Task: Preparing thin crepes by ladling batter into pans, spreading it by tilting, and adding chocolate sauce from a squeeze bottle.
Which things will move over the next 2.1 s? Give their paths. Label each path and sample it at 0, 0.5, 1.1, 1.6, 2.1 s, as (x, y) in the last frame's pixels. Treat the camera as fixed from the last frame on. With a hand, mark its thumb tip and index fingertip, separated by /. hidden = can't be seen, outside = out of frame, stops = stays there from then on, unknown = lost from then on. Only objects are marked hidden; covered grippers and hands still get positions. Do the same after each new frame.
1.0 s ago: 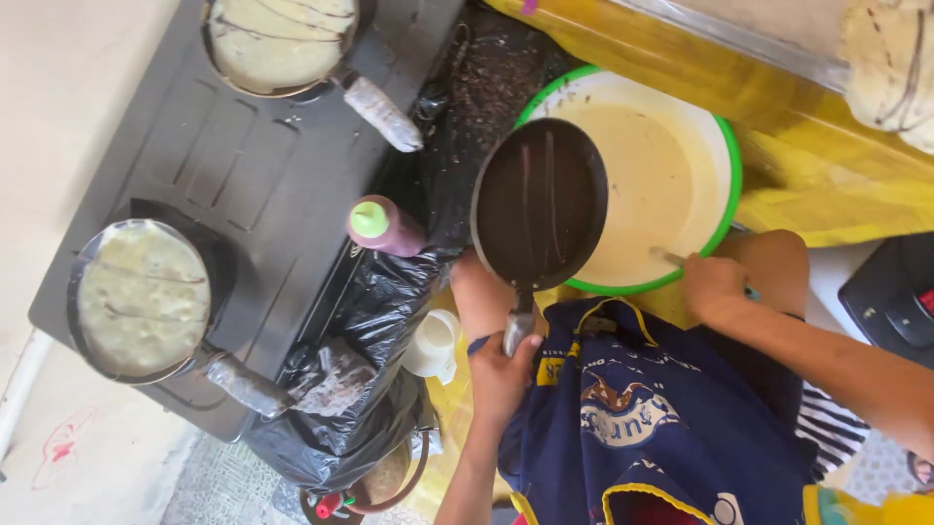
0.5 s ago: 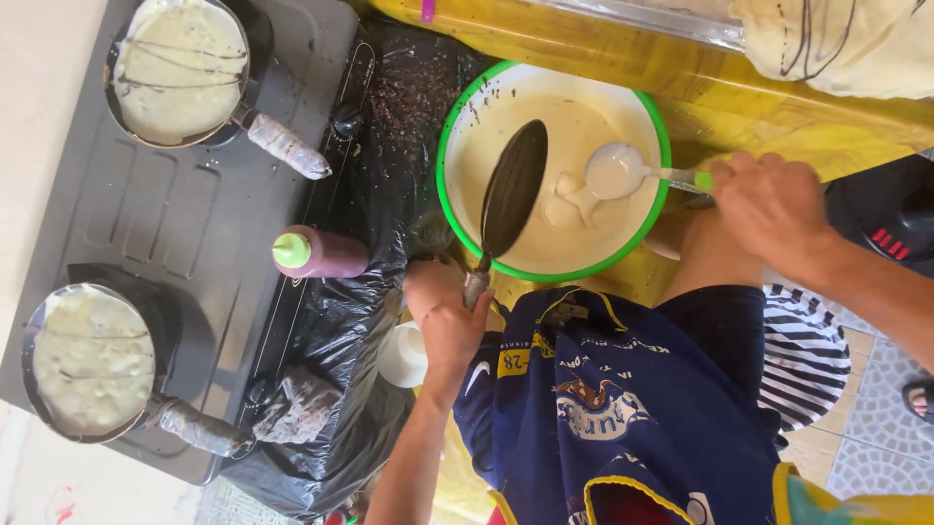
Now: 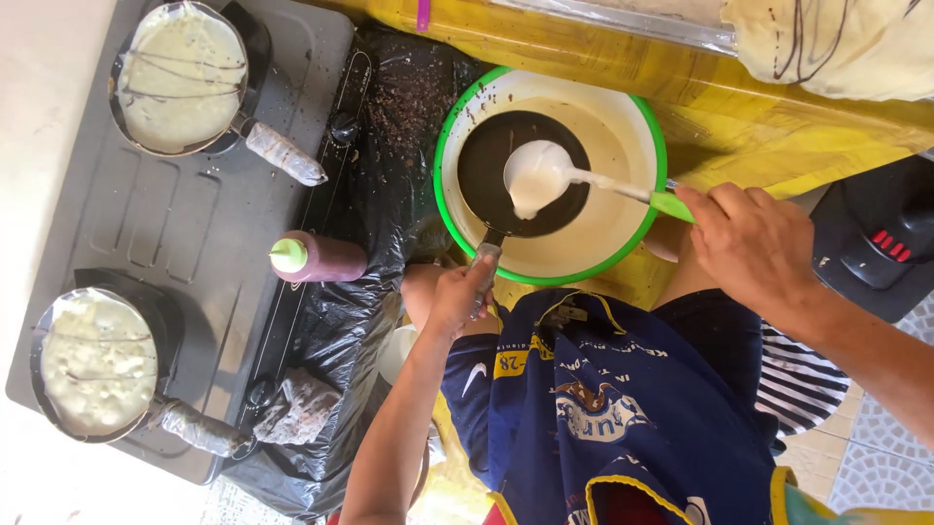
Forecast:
small black frying pan: (518, 178) (504, 173) (568, 182) (596, 181) (551, 181)
ladle with green handle: (601, 182) (588, 139) (628, 161) (686, 144) (692, 154)
left hand: (490, 257)/(486, 288) (499, 288)/(512, 303) (530, 250)/(528, 281) (554, 293)/(534, 315) (520, 284)/(492, 304)
right hand: (707, 214)/(682, 190) (714, 175)/(682, 161) (722, 219)/(707, 181) (761, 222)/(761, 181) (759, 219)/(764, 179)

